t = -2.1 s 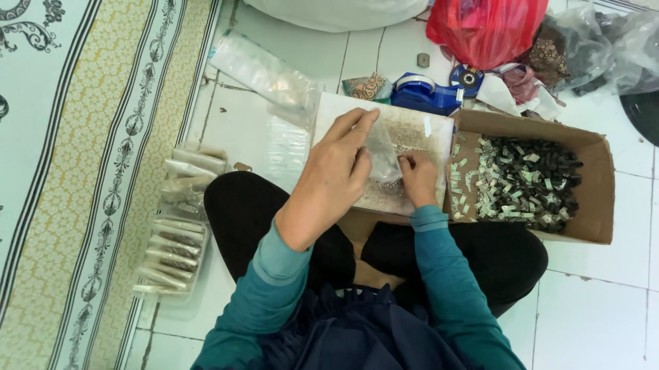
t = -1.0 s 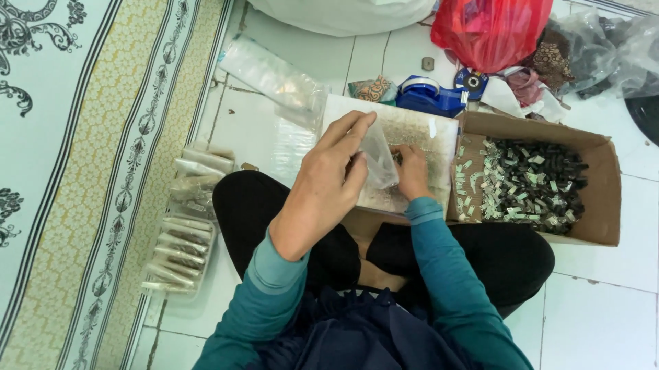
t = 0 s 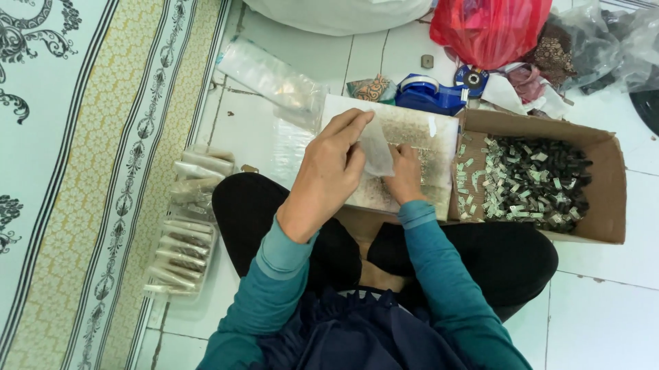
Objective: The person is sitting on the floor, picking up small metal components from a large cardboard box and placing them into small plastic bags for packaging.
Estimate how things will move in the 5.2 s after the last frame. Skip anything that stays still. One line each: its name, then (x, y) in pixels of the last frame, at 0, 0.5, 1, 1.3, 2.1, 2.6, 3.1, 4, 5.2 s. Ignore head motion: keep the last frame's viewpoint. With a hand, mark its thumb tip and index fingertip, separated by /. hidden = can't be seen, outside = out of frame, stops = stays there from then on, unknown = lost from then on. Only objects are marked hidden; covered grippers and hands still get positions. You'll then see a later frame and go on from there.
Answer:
small clear plastic bag: (376, 150) (390, 158) (388, 148) (395, 151) (406, 160) (389, 141) (401, 155) (391, 151) (405, 161)
small metal clip: hidden hidden hidden hidden hidden (401, 172) (424, 155) hidden hidden
left hand: (356, 144)/(371, 112) (386, 154)/(397, 134) (370, 142)/(383, 112) (375, 145)/(395, 109) (403, 155)/(412, 130) (368, 143)/(383, 104) (388, 151)/(396, 123) (372, 146)/(387, 120) (397, 151)/(413, 133)
right hand: (380, 157)/(384, 153) (426, 144)/(426, 141) (402, 163)/(402, 155) (395, 168)/(398, 165) (431, 146)/(434, 140) (404, 173)/(406, 168) (428, 160)/(429, 158) (399, 160)/(402, 159) (436, 177)/(440, 175)

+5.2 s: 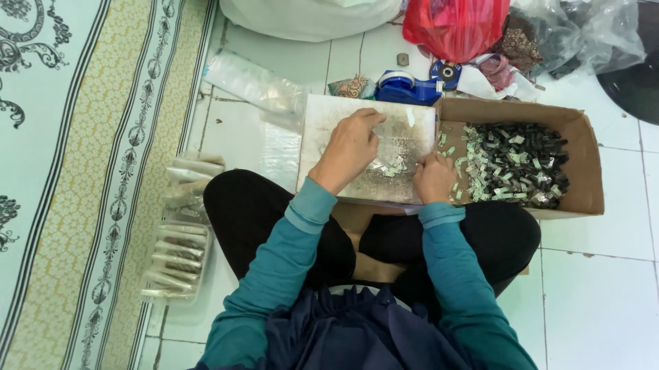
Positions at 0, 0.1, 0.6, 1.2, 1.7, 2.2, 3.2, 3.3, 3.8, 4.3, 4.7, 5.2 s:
small clear plastic bag: (379, 144) (383, 144) (385, 151) (381, 147) (381, 148) (381, 143) (377, 109) (373, 118) (389, 132) (382, 108) (384, 130) (381, 138)
small metal clip: hidden hidden (415, 168) (413, 141) hidden hidden hidden hidden hidden hidden hidden hidden
small metal clip: hidden hidden hidden hidden hidden hidden hidden (372, 162) (416, 131) hidden hidden hidden
left hand: (370, 134)/(384, 117) (371, 137)/(386, 119) (376, 144)/(389, 125) (380, 144)/(390, 126) (381, 136)/(389, 120) (376, 128)/(389, 119) (361, 101)/(376, 75) (365, 116)/(376, 95) (379, 121)/(389, 100) (367, 101)/(377, 73) (370, 128)/(379, 105) (369, 130)/(377, 109)
right hand: (418, 166)/(422, 164) (416, 167)/(422, 166) (412, 173)/(418, 166) (416, 146)/(415, 133) (395, 140)/(391, 130) (401, 188)/(406, 184) (374, 168)/(371, 158) (374, 167)/(374, 161) (420, 137)/(417, 134) (387, 152)/(390, 141) (385, 164)/(386, 162) (409, 136)/(410, 130)

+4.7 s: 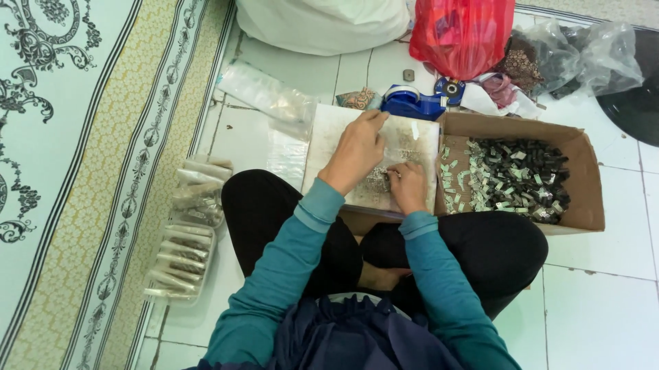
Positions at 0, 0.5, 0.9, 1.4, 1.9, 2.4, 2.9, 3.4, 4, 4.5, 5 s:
small clear plastic bag: (391, 137) (388, 144) (384, 113) (387, 155) (389, 122) (394, 148) (398, 141) (387, 132) (389, 117) (390, 135) (399, 140)
left hand: (378, 134)/(387, 113) (376, 136)/(384, 117) (367, 110)/(376, 78) (383, 150)/(390, 129) (375, 117)/(384, 84) (386, 144)/(395, 122) (397, 137)/(406, 116) (375, 130)/(380, 105) (371, 116)/(382, 87) (379, 130)/(389, 107) (385, 137)/(395, 115)
right hand: (390, 172)/(391, 170) (415, 144)/(416, 138) (384, 173)/(386, 168) (411, 144)/(412, 137) (387, 180)/(391, 170) (410, 168)/(411, 163) (408, 135)/(405, 125) (398, 149)/(401, 144) (395, 169)/(399, 168) (393, 135)/(401, 130) (409, 153)/(412, 148)

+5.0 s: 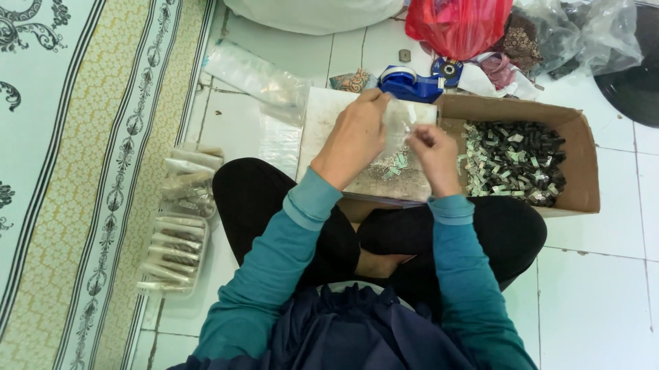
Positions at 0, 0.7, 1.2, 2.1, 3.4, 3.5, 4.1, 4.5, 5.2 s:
small clear plastic bag: (394, 125) (405, 126) (397, 121) (399, 127) (401, 139) (403, 135) (385, 125) (373, 112) (393, 112)
left hand: (380, 123)/(390, 99) (388, 123)/(398, 93) (377, 119)/(388, 89) (384, 123)/(391, 97) (396, 132)/(404, 107) (396, 130)/(404, 106) (372, 116)/(379, 88) (364, 98)/(373, 64) (379, 107)/(389, 77)
right hand: (404, 138)/(407, 134) (421, 145)/(421, 134) (430, 127)/(427, 114) (399, 154)/(406, 157) (405, 161)/(410, 150) (413, 158)/(417, 142) (412, 144)/(414, 135) (403, 173)/(407, 171) (400, 173)/(405, 173)

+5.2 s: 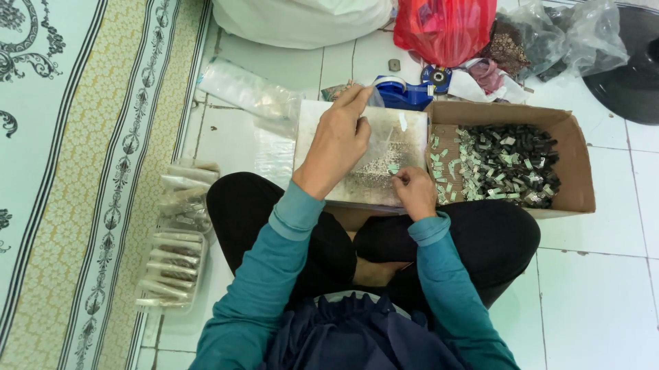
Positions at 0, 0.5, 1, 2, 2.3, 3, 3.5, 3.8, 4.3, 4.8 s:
small clear plastic bag: (377, 120) (386, 132) (374, 118) (379, 131) (375, 123) (377, 135) (357, 136) (361, 134) (366, 129) (368, 163)
left hand: (363, 117)/(371, 86) (375, 129)/(383, 102) (361, 119)/(368, 88) (362, 124)/(367, 94) (365, 116)/(368, 83) (364, 122)/(365, 94) (335, 120)/(326, 96) (317, 129)/(312, 111) (315, 147)/(312, 124) (293, 163)/(292, 142)
right hand: (393, 179)/(398, 178) (402, 127)/(402, 124) (393, 175)/(391, 168) (391, 160)/(394, 147) (389, 175)/(391, 173) (392, 123)/(389, 112) (369, 126)/(371, 122) (368, 138)/(374, 133) (376, 120)/(379, 113) (379, 172)/(374, 163)

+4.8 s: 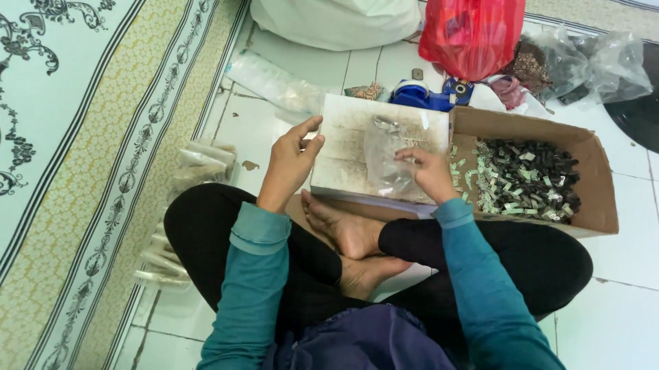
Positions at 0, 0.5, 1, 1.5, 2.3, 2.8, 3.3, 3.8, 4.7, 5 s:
small clear plastic bag: (389, 156) (386, 161) (394, 144) (392, 142) (413, 104) (391, 149) (388, 146) (425, 67) (402, 137) (397, 137)
left hand: (319, 136)/(320, 117) (394, 144)/(394, 144) (388, 169)/(381, 142) (366, 146)/(373, 154) (391, 107)/(398, 109) (380, 156)/(381, 163) (375, 148)/(377, 159) (405, 57)/(410, 64) (400, 125)/(400, 129) (396, 124)/(397, 133)
right hand: (399, 166)/(395, 156) (394, 181)/(391, 176) (403, 155)/(402, 164) (420, 147)/(414, 149) (434, 125)/(429, 122) (412, 162)/(408, 161) (406, 159)/(404, 155) (448, 61)/(446, 66) (420, 149)/(417, 145) (417, 150)/(413, 154)

